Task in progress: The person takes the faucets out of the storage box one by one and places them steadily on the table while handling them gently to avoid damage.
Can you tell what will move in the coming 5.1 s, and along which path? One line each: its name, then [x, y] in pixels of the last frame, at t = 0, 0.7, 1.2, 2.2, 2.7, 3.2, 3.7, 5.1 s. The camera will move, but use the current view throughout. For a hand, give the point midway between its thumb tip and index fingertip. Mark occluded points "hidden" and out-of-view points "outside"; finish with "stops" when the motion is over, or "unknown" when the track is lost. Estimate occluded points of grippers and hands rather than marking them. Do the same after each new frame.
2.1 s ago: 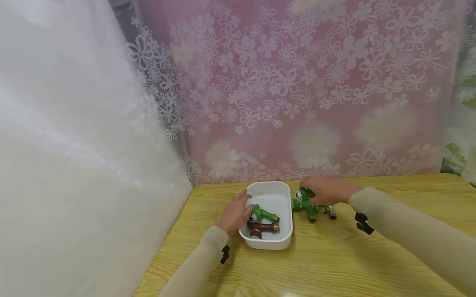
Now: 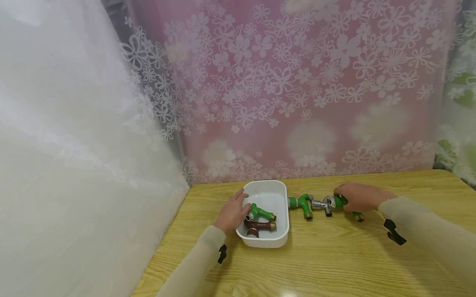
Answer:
right hand: [342, 204] [342, 204] [340, 204] [340, 202] [340, 201] [335, 197] [315, 195] [270, 197]

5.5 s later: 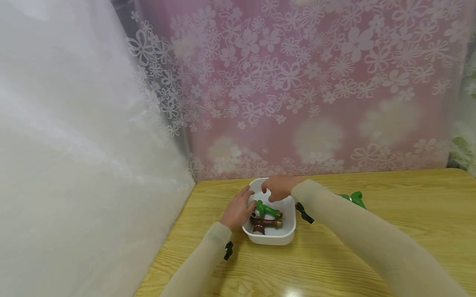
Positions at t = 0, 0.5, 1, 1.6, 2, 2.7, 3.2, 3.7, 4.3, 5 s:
green faucet: [264, 210] [264, 210] [264, 210] [264, 210] [268, 211] [268, 204] [272, 197] [283, 193] [299, 194] [324, 194]
right hand: [271, 198] [266, 202] [266, 206] [266, 209] [270, 209] [270, 204] [273, 198] [283, 196] [299, 197] [322, 195]

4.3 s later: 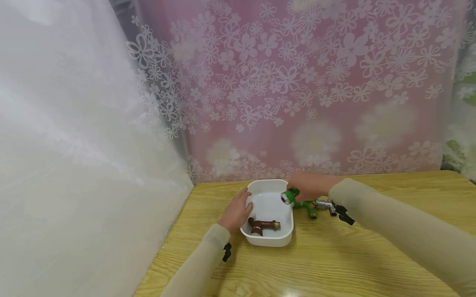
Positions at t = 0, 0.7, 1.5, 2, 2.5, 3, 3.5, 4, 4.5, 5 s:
green faucet: [297, 196] [321, 195] [349, 195] [360, 194] [374, 194] [379, 197] stops
right hand: [297, 198] [319, 196] [343, 195] [355, 194] [368, 195] [376, 198] [375, 199] [374, 199] [375, 199] [373, 195]

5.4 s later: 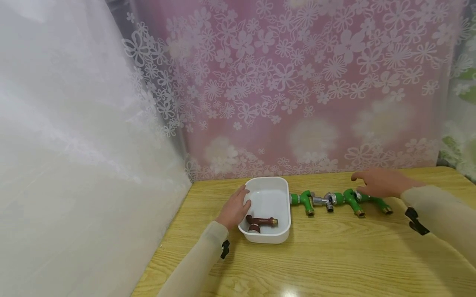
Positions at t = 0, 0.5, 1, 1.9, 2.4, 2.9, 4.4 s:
right hand: [356, 186] [329, 189] [310, 191] [280, 201] [268, 210] [261, 219] [263, 222]

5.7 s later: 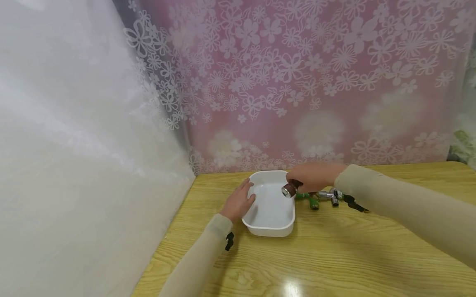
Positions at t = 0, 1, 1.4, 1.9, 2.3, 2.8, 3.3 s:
brown faucet: [298, 186] [350, 180] [366, 180] [389, 180] [399, 181] [405, 183] [408, 188]
right hand: [300, 190] [348, 184] [364, 183] [385, 183] [394, 184] [403, 186] [404, 188]

